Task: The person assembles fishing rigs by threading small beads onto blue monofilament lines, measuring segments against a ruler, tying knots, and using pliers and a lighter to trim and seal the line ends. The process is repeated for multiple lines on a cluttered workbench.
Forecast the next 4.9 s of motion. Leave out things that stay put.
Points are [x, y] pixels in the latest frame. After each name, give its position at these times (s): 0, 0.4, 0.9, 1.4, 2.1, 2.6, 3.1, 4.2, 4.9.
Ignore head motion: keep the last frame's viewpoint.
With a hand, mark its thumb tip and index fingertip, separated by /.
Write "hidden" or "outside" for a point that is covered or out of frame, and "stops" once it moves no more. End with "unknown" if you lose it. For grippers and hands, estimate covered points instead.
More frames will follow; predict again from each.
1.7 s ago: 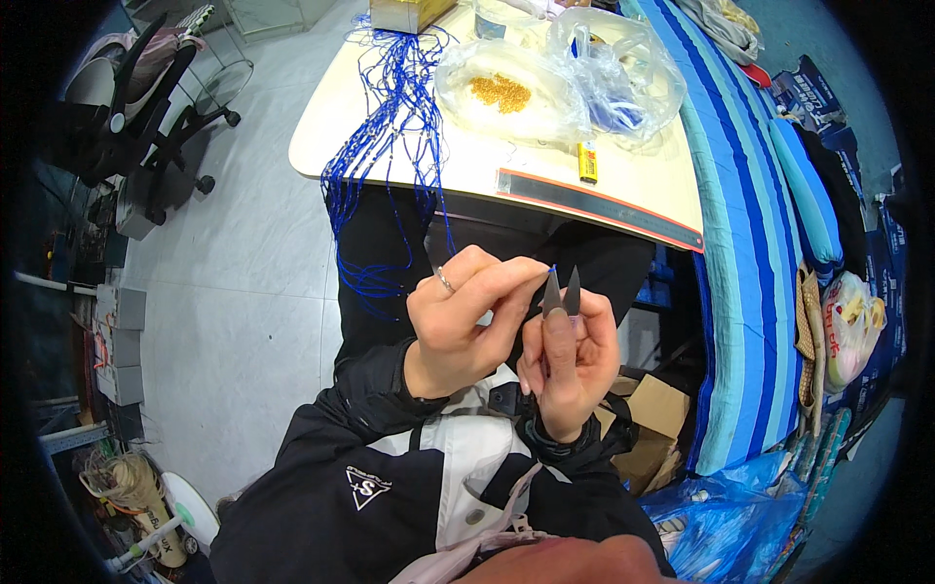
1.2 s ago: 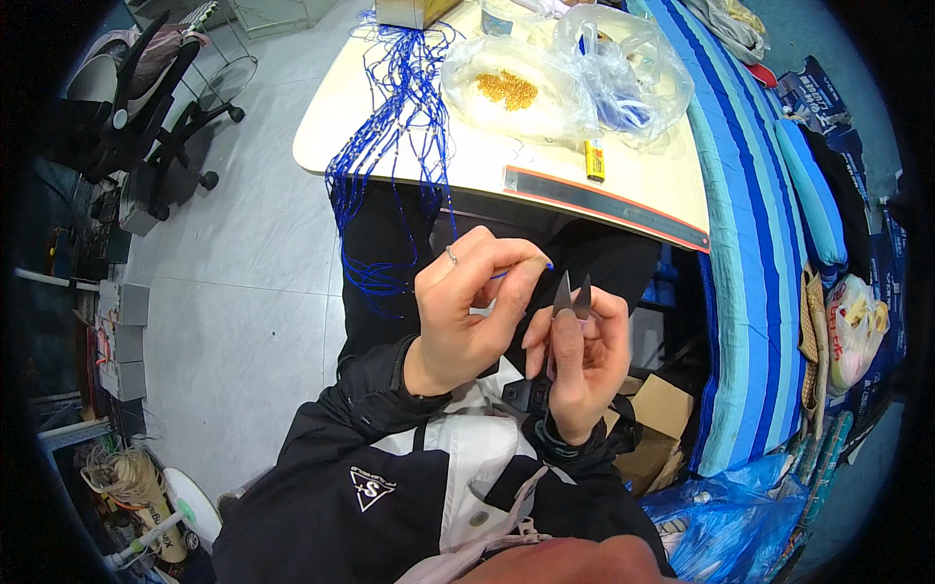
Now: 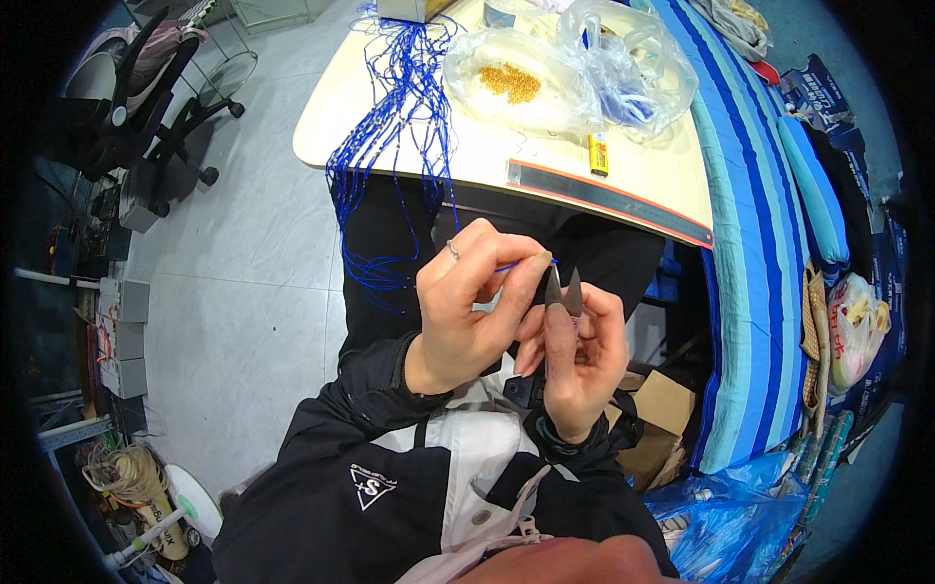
pink-handled thread snips: [564, 310] [564, 295] [565, 293] [568, 292] [572, 289] [572, 290] [580, 290] [645, 158] [651, 168]
yellow lighter: [598, 153] [598, 153] [598, 153] [598, 153] [598, 153] [598, 153] [598, 153] [598, 153] [592, 257]
blue beaded line: [456, 219] [462, 227] [471, 227] [473, 228] [462, 227] [459, 226] [462, 224] [447, 204] [452, 205]
left hand: [533, 261]/[534, 256] [542, 264]/[539, 265] [549, 276]/[549, 277] [552, 276]/[552, 277] [543, 273]/[549, 267] [542, 272]/[550, 264] [541, 267]/[543, 265] [534, 242]/[539, 239] [536, 248]/[538, 242]
right hand: [558, 316]/[556, 290] [548, 297]/[558, 268] [552, 297]/[558, 275] [556, 299]/[557, 279] [558, 293]/[564, 272] [557, 293]/[565, 273] [562, 292]/[570, 275] [627, 155]/[652, 146] [619, 238]/[589, 230]

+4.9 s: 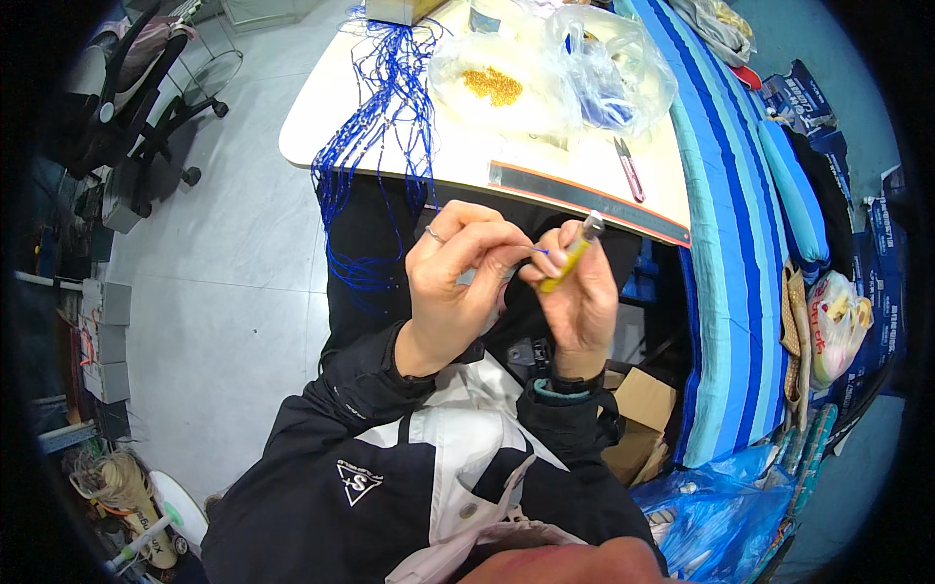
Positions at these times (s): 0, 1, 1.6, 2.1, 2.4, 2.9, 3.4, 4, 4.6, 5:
yellow lighter: [571, 254] [549, 277] [589, 296] [594, 280] [587, 157] stops
blue beaded line: [435, 203] [439, 205] [443, 217] [441, 217] [438, 246] [443, 258] [455, 209] [376, 232] hidden hidden
left hand: [517, 246]/[519, 239] [518, 251]/[521, 243] [522, 255]/[524, 253] [518, 255]/[519, 257] [484, 315]/[494, 315] [461, 366]/[465, 356] [442, 191]/[453, 199] [333, 135]/[338, 149] [399, 202]/[397, 198] [404, 197]/[405, 200]
right hand: [598, 236]/[568, 228] [574, 252]/[550, 292] [553, 253]/[546, 259] [568, 240]/[549, 249] [580, 154]/[603, 142] [455, 215]/[424, 230] [466, 224]/[443, 238] [459, 322]/[451, 332] [432, 230]/[425, 225] [436, 226]/[431, 216]

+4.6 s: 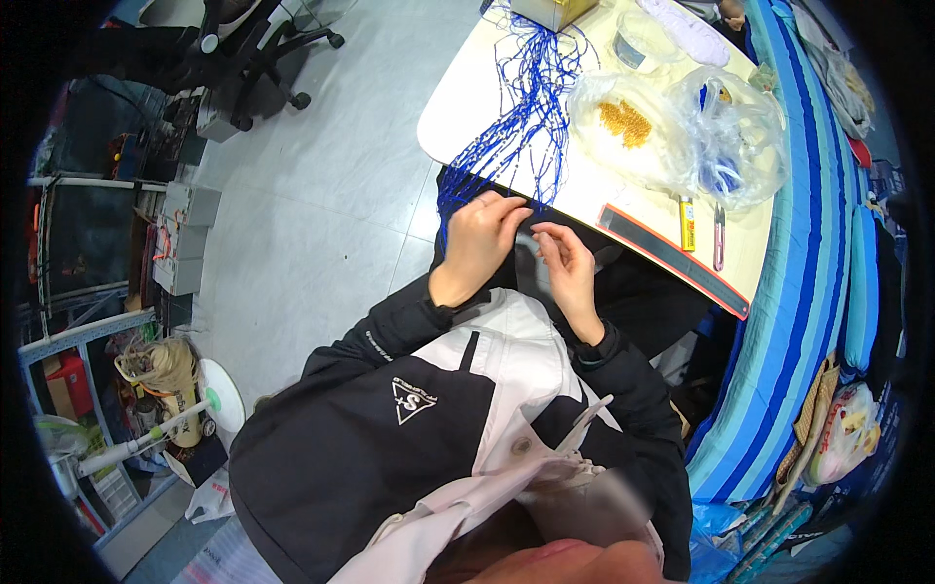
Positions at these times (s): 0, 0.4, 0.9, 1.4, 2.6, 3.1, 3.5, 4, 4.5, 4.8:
blue beaded line: [533, 209] [533, 210] [537, 222] [542, 224] [550, 230] [565, 227] [576, 232] [588, 242] [657, 282] [647, 283]
left hand: [520, 211]/[518, 207] [525, 209]/[525, 208] [539, 201]/[541, 207] [528, 200]/[535, 211] [528, 192]/[531, 192] [517, 183]/[521, 184] [498, 172]/[501, 171] [522, 198]/[512, 186] [642, 279]/[644, 277] [640, 273]/[642, 268]
right hand: [540, 238]/[535, 230] [544, 239]/[542, 226] [543, 230]/[532, 226] [552, 257]/[540, 257] [597, 249]/[556, 267] [630, 255]/[603, 270] [659, 285]/[649, 293] [712, 293]/[703, 292] [689, 281]/[680, 279] [653, 283]/[649, 277]

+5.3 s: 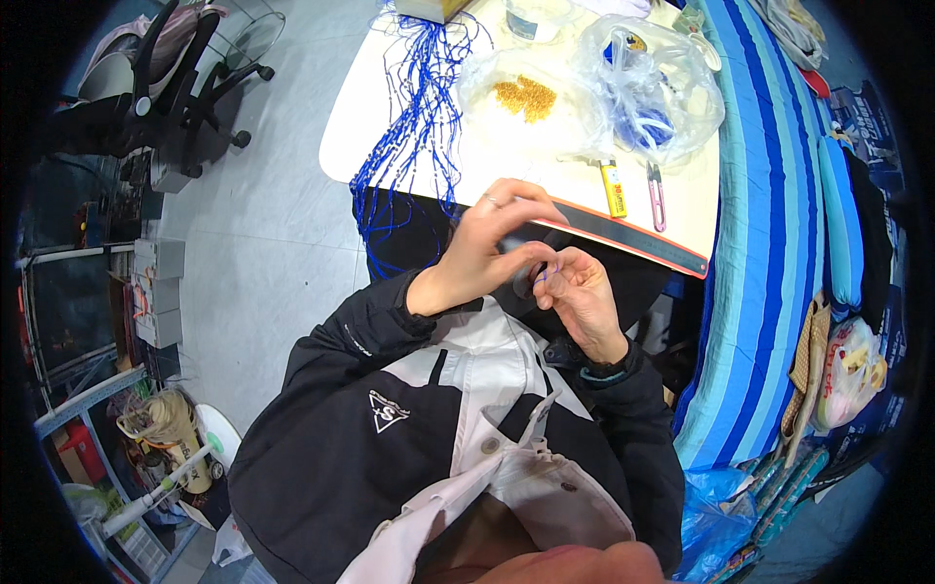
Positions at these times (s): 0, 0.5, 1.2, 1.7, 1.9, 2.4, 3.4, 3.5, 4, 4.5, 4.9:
blue beaded line: [549, 270] [549, 269] [540, 259] [539, 264] [540, 264] [538, 265] [533, 265] [536, 264] [533, 266] [545, 250] [543, 226]
left hand: [548, 253]/[551, 237] [539, 278]/[532, 268] [524, 267]/[523, 254] [514, 261]/[521, 259] [516, 264]/[523, 258] [508, 259]/[525, 257] [525, 268]/[530, 249] [521, 266]/[526, 255] [515, 261]/[522, 236] [496, 241]/[502, 233] [485, 214]/[488, 205]
right hand: [549, 274]/[546, 266] [548, 278]/[547, 271] [539, 271]/[551, 269] [538, 274]/[551, 271] [536, 275]/[549, 272] [545, 272]/[549, 263] [543, 271]/[550, 264] [543, 271]/[550, 264] [570, 261]/[573, 258] [608, 269]/[610, 260] [622, 252]/[628, 244]

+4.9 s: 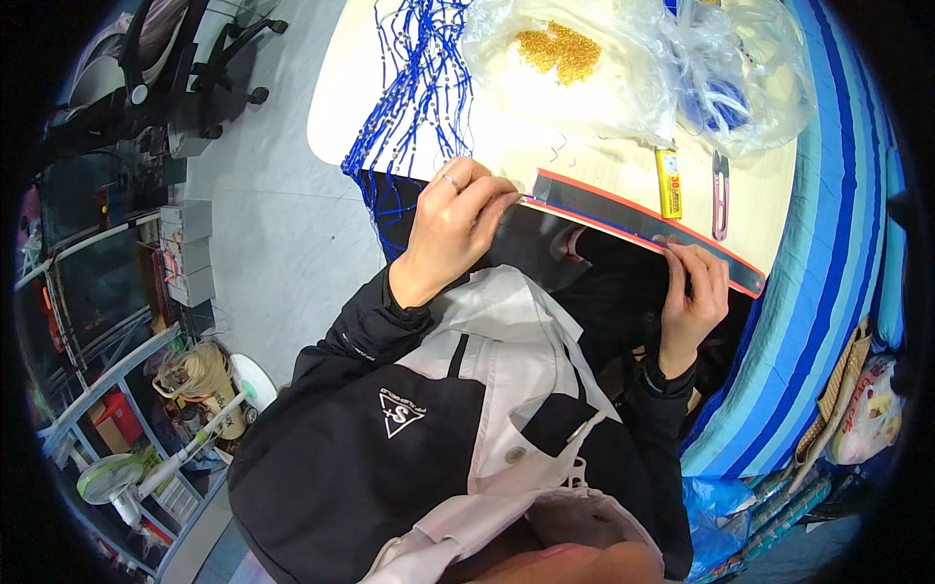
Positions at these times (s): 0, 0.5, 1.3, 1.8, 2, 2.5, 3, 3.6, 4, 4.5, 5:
blue beaded line: [577, 216] [583, 216] [595, 220] [600, 222] [599, 220] [601, 220] [572, 190] [613, 289] [582, 301] [582, 310] [578, 314]
left hand: [506, 198]/[508, 189] [508, 198]/[509, 187] [497, 193]/[499, 186] [497, 193]/[501, 185] [497, 193]/[500, 184] [500, 192]/[502, 183] [655, 276]/[679, 247] [589, 279]/[599, 276] [567, 287]/[572, 285] [559, 288]/[568, 289] [557, 299]/[564, 294]
right hand: [669, 254]/[677, 247] [677, 254]/[684, 245] [683, 261]/[691, 251] [685, 262]/[693, 256] [685, 262]/[693, 256] [684, 259]/[692, 253] [678, 261]/[684, 264] [624, 285]/[632, 279] [587, 296]/[603, 301] [590, 309]/[605, 305] [585, 314]/[596, 312]

